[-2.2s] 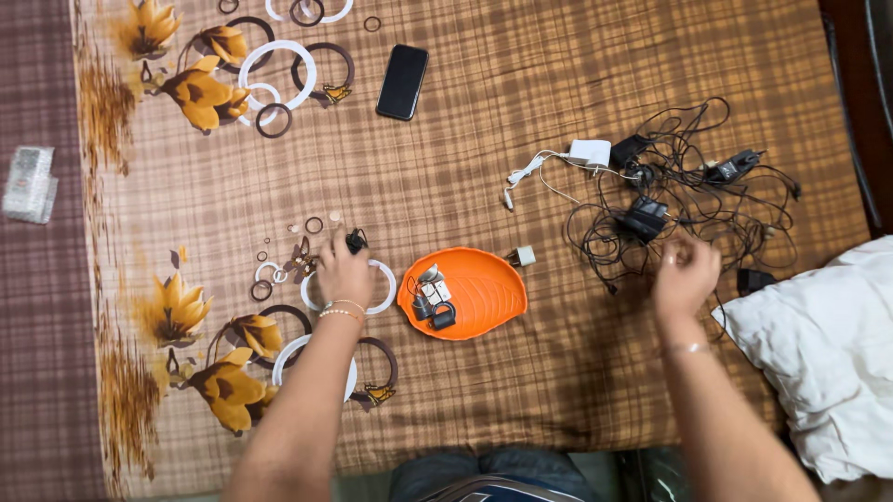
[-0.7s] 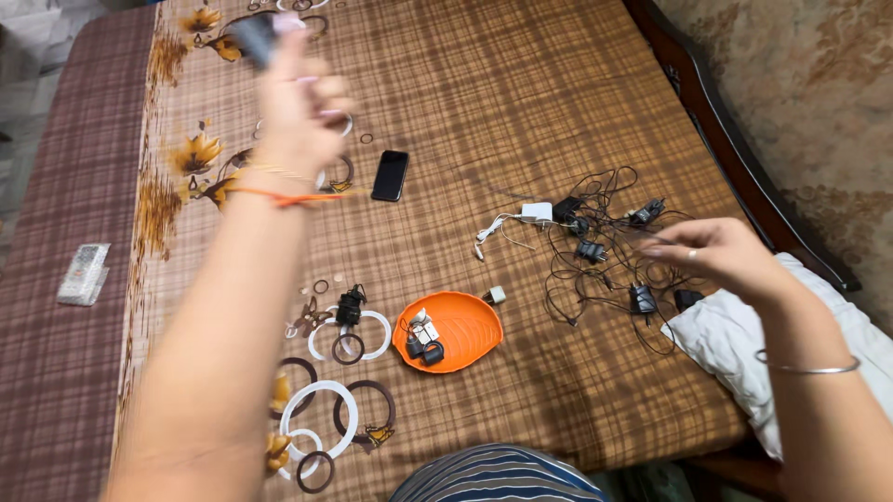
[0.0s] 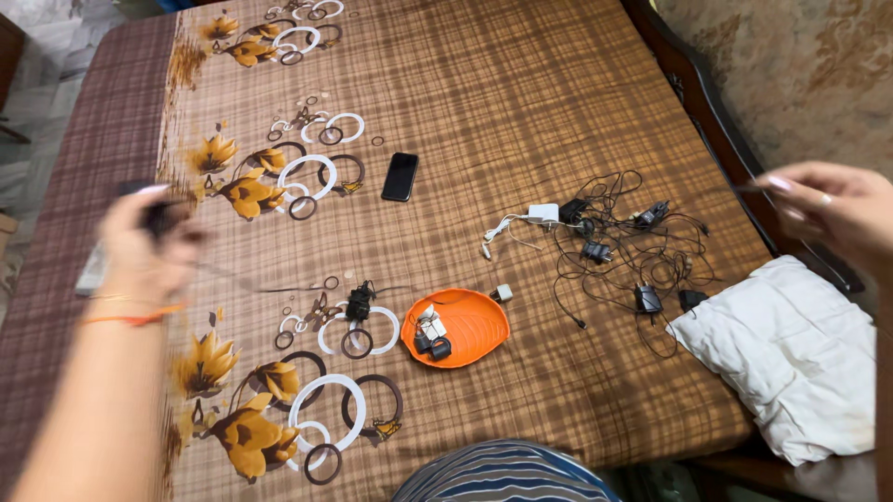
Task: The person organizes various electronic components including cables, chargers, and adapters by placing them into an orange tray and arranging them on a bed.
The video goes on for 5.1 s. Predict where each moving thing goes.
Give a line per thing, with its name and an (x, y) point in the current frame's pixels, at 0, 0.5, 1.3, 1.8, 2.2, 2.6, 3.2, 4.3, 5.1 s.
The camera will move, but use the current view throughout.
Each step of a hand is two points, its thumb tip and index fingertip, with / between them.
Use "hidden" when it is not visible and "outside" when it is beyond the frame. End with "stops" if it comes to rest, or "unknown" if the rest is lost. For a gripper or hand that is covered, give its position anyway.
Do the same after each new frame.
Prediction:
large black power adapter with cable: (147, 209) (548, 172) (203, 127) (383, 148) (497, 140) (505, 200) (497, 242) (519, 249) (518, 277)
left hand: (154, 196)/(164, 202) (570, 201)/(577, 191) (209, 112)/(229, 135) (389, 135)/(410, 139) (501, 142)/(503, 133) (469, 180)/(502, 198) (501, 224)/(514, 239) (529, 234)/(521, 254) (532, 254)/(543, 276)
right hand: (783, 185)/(760, 189) (560, 149)/(560, 139) (763, 240)/(752, 248) (662, 330)/(667, 320) (521, 198)/(512, 192) (547, 222)/(539, 211) (540, 233)/(540, 219) (533, 217)/(547, 212) (534, 264)/(538, 254)

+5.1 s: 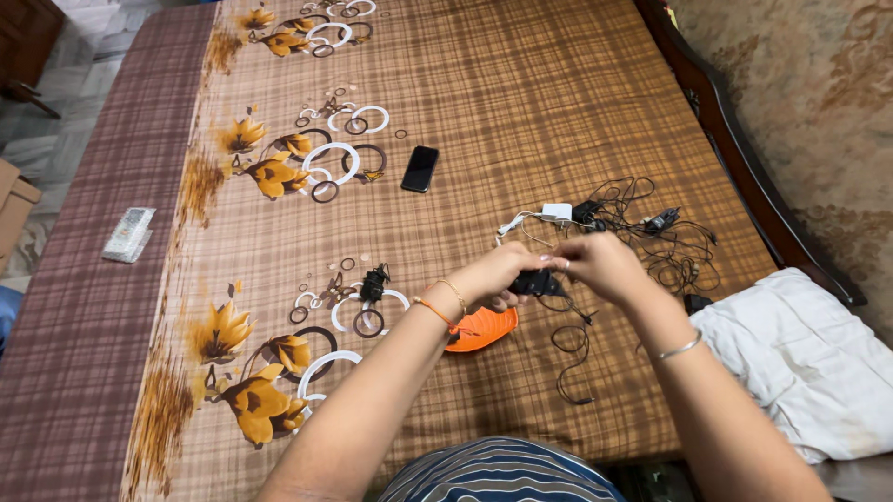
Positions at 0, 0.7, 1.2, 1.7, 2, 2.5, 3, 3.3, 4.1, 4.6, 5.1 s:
large black power adapter with cable: (532, 282) (528, 253) (522, 238) (538, 258) (522, 236) (541, 262) (535, 267) (536, 267) (515, 247) (527, 283) (540, 304)
left hand: (550, 253)/(559, 276) (530, 225)/(536, 225) (508, 207)/(527, 219) (542, 237)/(538, 250) (514, 208)/(516, 222) (541, 241)/(517, 250) (531, 230)/(524, 250) (544, 247)/(525, 254) (512, 226)/(498, 245) (533, 268)/(514, 262) (546, 275)/(527, 294)
right hand: (550, 267)/(554, 259) (547, 242)/(551, 241) (540, 283)/(535, 276) (545, 238)/(567, 239) (537, 276)/(541, 272) (558, 238)/(567, 236) (554, 280)/(552, 267) (546, 243)/(566, 248) (538, 273)/(548, 277) (542, 263)/(561, 267) (555, 278)/(560, 275)

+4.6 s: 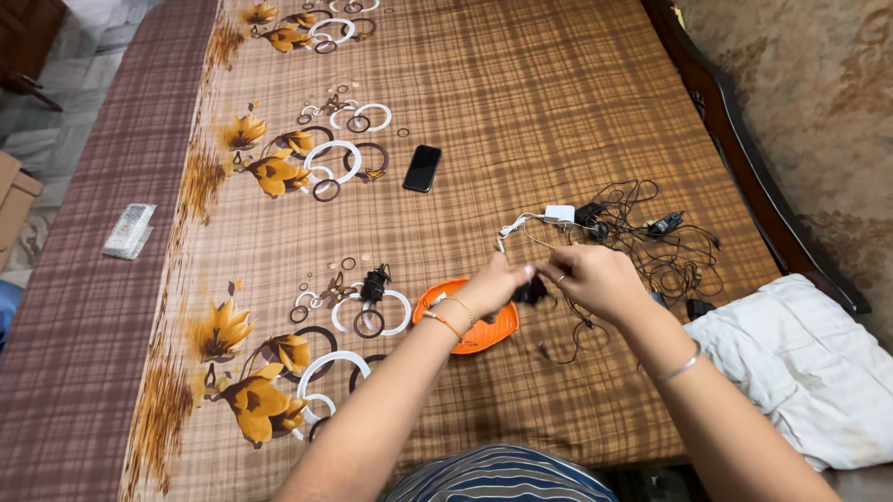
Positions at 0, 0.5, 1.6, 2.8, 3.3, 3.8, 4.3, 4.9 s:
large black power adapter with cable: (529, 289) (542, 311) (528, 265) (538, 306) (519, 263) (536, 328) (503, 257) (534, 298)
left hand: (535, 273)/(516, 267) (549, 281)/(530, 300) (526, 243)/(506, 259) (534, 278)/(520, 286) (501, 240)/(493, 257) (536, 302)/(519, 308) (483, 238)/(481, 262) (522, 278)/(541, 287)
right hand: (544, 269)/(564, 273) (558, 284)/(562, 281) (549, 292)/(551, 291) (560, 287)/(569, 281) (534, 319)/(545, 320) (557, 281)/(554, 269) (527, 331)/(515, 311) (565, 279)/(558, 267)

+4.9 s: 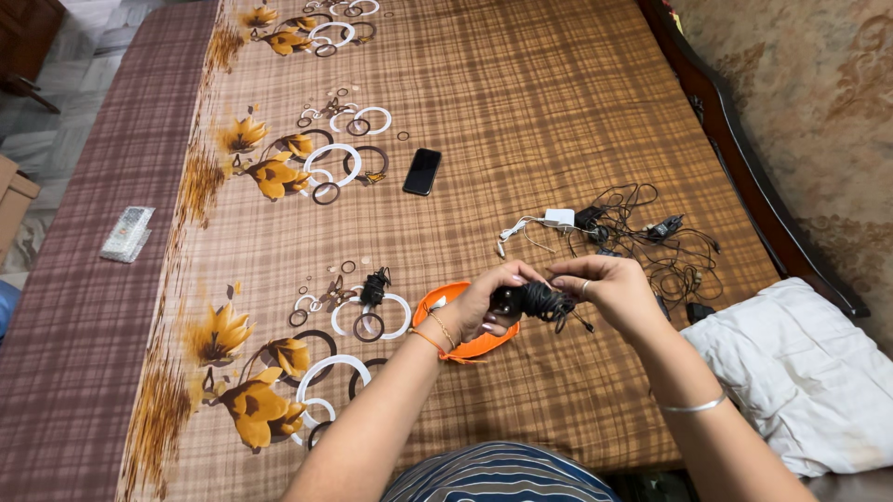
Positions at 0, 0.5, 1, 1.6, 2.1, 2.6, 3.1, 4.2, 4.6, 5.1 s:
large black power adapter with cable: (532, 300) (519, 292) (518, 289) (510, 268) (512, 266) (504, 259) (507, 260) (508, 263) (511, 271) (514, 273)
left hand: (519, 280)/(538, 289) (508, 274)/(528, 273) (533, 296)/(523, 286) (504, 261)/(508, 258) (505, 254)/(532, 240) (494, 242)/(512, 255) (501, 244)/(516, 238) (506, 254)/(511, 240) (504, 258)/(518, 251) (512, 262)/(523, 240)
right hand: (563, 280)/(556, 268) (551, 294)/(546, 273) (545, 276)/(540, 259) (537, 288)/(532, 276) (541, 285)/(539, 271) (545, 275)/(543, 264) (533, 279)/(531, 268) (535, 279)/(538, 254) (541, 274)/(542, 254) (535, 265)/(528, 250)

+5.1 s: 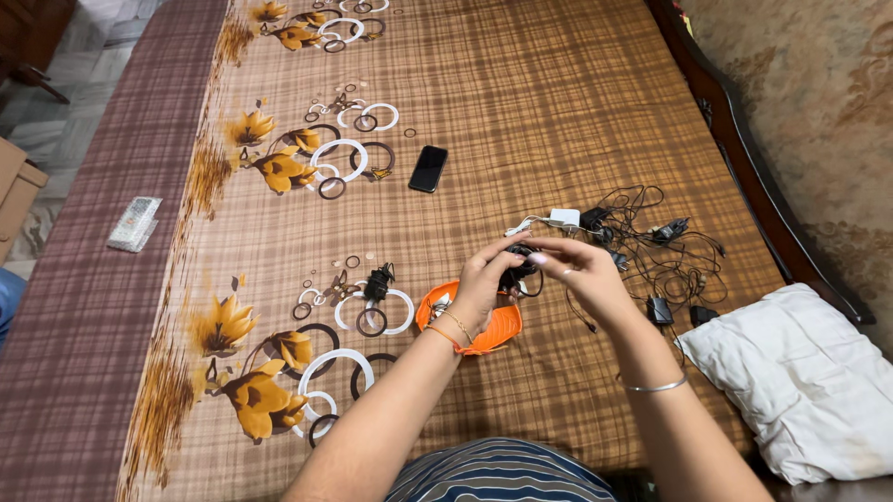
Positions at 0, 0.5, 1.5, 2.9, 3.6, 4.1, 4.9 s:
large black power adapter with cable: (518, 268) (520, 266) (494, 270) (443, 248) (427, 246) (427, 256) (427, 256)
small black two-pin charger with cable: (617, 259) (617, 259) (617, 259) (617, 259) (617, 259) (603, 267) (668, 197)
left hand: (516, 257)/(528, 234) (520, 261)/(529, 242) (487, 253)/(497, 244) (445, 266)/(447, 256) (438, 254)/(414, 242) (475, 274)/(481, 270) (610, 197)/(612, 189)
right hand: (540, 260)/(533, 244) (533, 236)/(537, 236) (514, 263)/(505, 258) (439, 259)/(445, 226) (496, 238)/(498, 232) (601, 273)/(612, 262) (656, 217)/(666, 186)

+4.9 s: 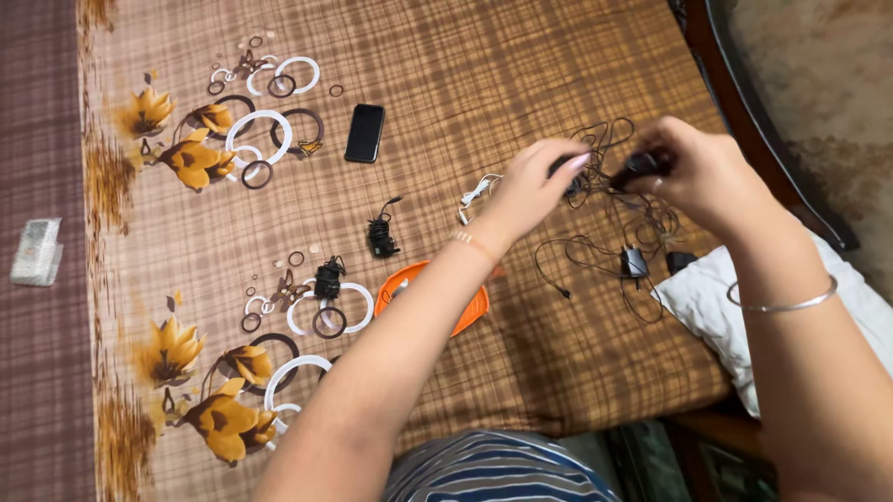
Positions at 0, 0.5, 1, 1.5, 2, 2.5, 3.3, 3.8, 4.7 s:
small black two-pin charger with cable: (646, 165) (613, 54) (468, 40) (331, 26) (465, 73) (74, 62) (529, 147) (404, 138) (505, 184)
left hand: (578, 169)/(580, 156) (618, 29)/(631, 25) unknown
right hand: (632, 188)/(643, 150) (610, 151)/(616, 130) (699, 227)/(697, 231) (722, 141)/(711, 145) (694, 116)/(681, 109) (792, 219)/(781, 227) (530, 192)/(522, 151) (609, 230)/(618, 225) (533, 171)/(523, 158)

